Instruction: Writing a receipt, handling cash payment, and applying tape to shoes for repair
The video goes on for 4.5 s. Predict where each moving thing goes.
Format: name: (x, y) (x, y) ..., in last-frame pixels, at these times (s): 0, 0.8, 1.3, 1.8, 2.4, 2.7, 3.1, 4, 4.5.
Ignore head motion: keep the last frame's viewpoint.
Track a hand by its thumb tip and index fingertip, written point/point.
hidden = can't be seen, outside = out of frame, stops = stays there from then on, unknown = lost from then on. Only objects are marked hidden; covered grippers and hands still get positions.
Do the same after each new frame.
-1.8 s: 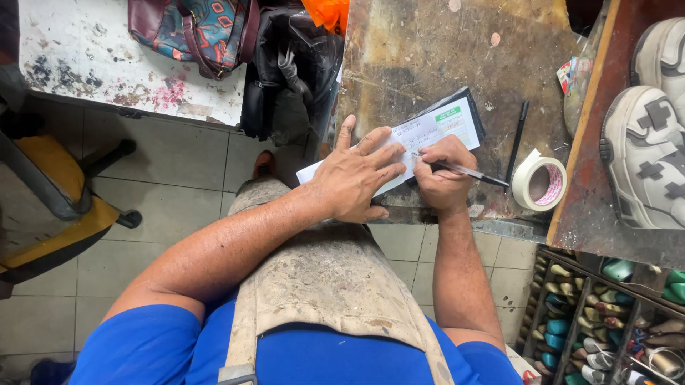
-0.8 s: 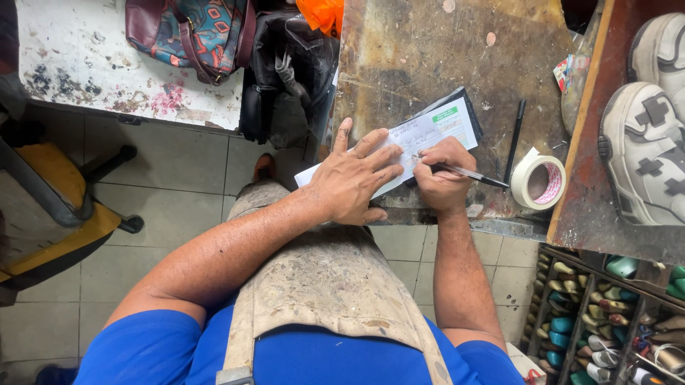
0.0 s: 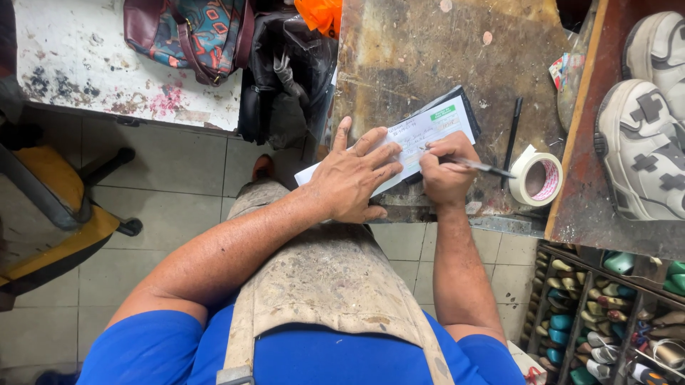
clear ballpoint pen with black cap: (473, 165) (478, 162) (478, 161) (488, 158) (486, 158) (488, 157) (494, 153) (509, 157) (510, 157)
right hand: (427, 153)/(432, 154) (434, 150)/(441, 154) (436, 148)/(442, 152) (446, 144)/(452, 147) (444, 145)/(451, 149) (447, 144)/(454, 149) (451, 141)/(459, 147) (464, 148)/(473, 155) (466, 148)/(473, 154)

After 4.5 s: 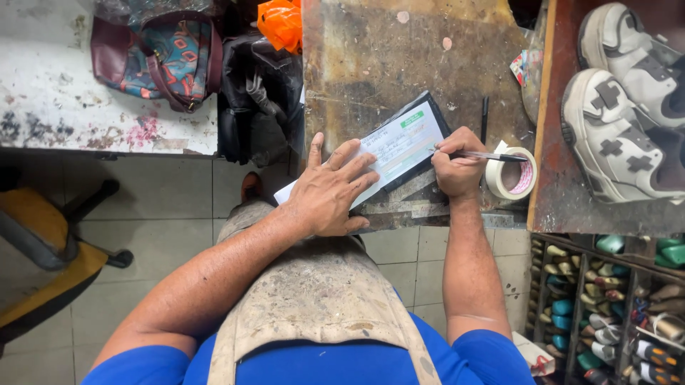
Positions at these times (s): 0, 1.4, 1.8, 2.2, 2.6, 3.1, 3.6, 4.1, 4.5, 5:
clear ballpoint pen with black cap: (482, 155) (490, 149) (466, 198) (461, 185) (455, 173) (446, 173) (449, 175) (451, 180) (445, 180) (445, 179)
right hand: (439, 150)/(446, 155) (463, 136)/(473, 136) (442, 168)/(450, 165) (420, 173)/(421, 175) (408, 165)/(411, 169) (409, 165)/(411, 165) (409, 165)/(412, 166) (409, 164)/(418, 172) (404, 168)/(412, 173) (405, 168)/(411, 173)

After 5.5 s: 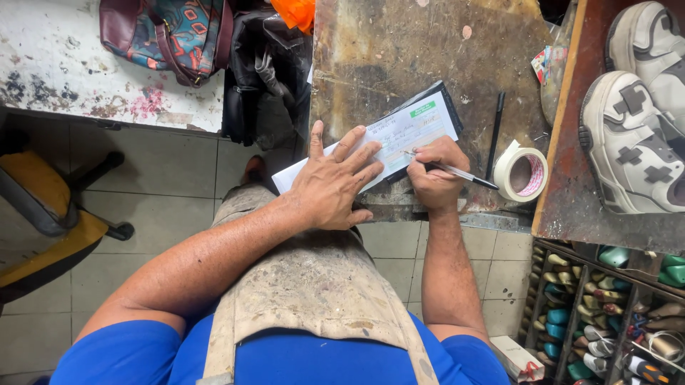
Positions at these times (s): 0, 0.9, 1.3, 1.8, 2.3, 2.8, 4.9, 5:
clear ballpoint pen with black cap: (455, 171) (463, 169) (466, 167) (490, 154) (458, 152) (513, 182) hidden hidden
white receipt slip with green label: (410, 130) (410, 130) (410, 130) (410, 130) (399, 143) (418, 173) hidden hidden
left hand: (368, 216)/(378, 168) (370, 216)/(377, 167) (369, 215)/(377, 168) (369, 215)/(379, 167) (371, 210)/(377, 168) (398, 205)/(378, 129) outside outside
right hand: (415, 157)/(421, 161) (421, 154)/(427, 156) (426, 152)/(431, 155) (456, 152)/(459, 151) (440, 143)/(446, 143) (466, 170)/(476, 169) unknown

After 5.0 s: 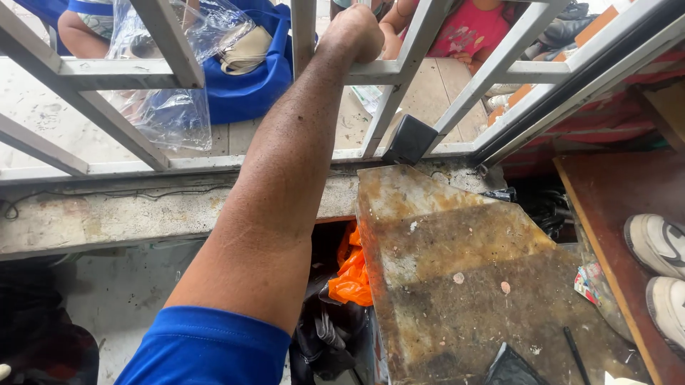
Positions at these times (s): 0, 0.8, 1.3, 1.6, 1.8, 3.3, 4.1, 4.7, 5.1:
clear ballpoint pen with black cap: hidden outside outside outside outside (679, 356) outside outside outside
black carbon paper sheet: (512, 370) (512, 370) (512, 370) (512, 370) (512, 370) outside outside outside outside

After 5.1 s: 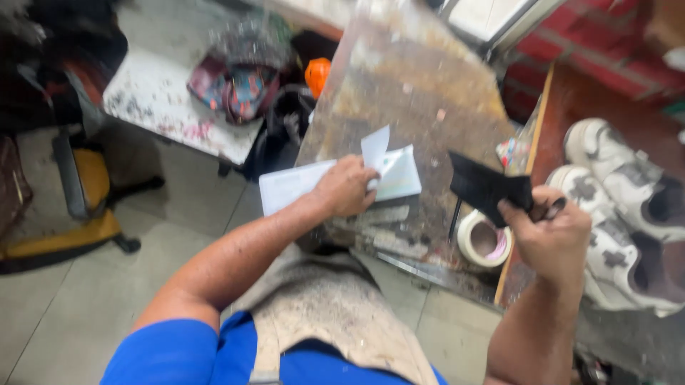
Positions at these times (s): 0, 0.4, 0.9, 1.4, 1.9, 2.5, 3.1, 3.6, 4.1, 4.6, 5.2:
clear ballpoint pen with black cap: (553, 209) (563, 188) (447, 143) (442, 171) (444, 239) (427, 236) (422, 241) (427, 242) (416, 205) stops
black carbon paper sheet: (488, 189) (457, 185) (394, 171) (390, 169) (390, 169) hidden hidden hidden hidden hidden hidden
left hand: (374, 192)/(375, 182) (364, 181)/(352, 187) (341, 194)/(336, 192) (349, 194)/(343, 190) (367, 218)/(368, 187) (376, 236)/(387, 194) (372, 235)/(384, 194) (376, 234)/(387, 194) (377, 238)/(390, 195) (372, 241)/(389, 203) (352, 221)/(366, 176)
right hand: (507, 203)/(523, 209) (481, 196)/(506, 203) (418, 170)/(425, 164) (422, 164)/(434, 160) (427, 206)/(431, 204) (417, 210)/(427, 205) (426, 213)/(430, 212) (429, 214)/(432, 212) (452, 206)/(451, 182) (462, 193)/(471, 175) (454, 202)/(467, 187)

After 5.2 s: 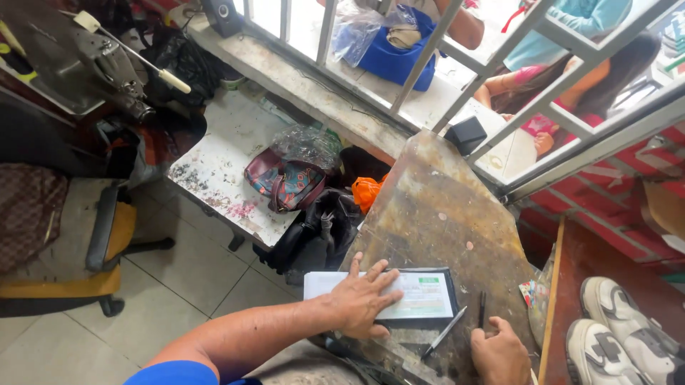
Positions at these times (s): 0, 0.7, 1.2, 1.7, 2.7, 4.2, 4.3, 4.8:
left hand: (390, 337)/(405, 293) (388, 332)/(402, 291) (392, 333)/(403, 291) (391, 335)/(403, 292) (397, 330)/(417, 299) (385, 368)/(392, 353) (385, 366)/(393, 352) (391, 368)/(398, 354)
right hand: (481, 334)/(492, 320) (453, 343)/(465, 346) (455, 345)/(463, 349) (455, 346)/(460, 348) (457, 343)/(456, 349) (440, 332)/(453, 325) (448, 332)/(463, 327) (486, 348)/(493, 331)

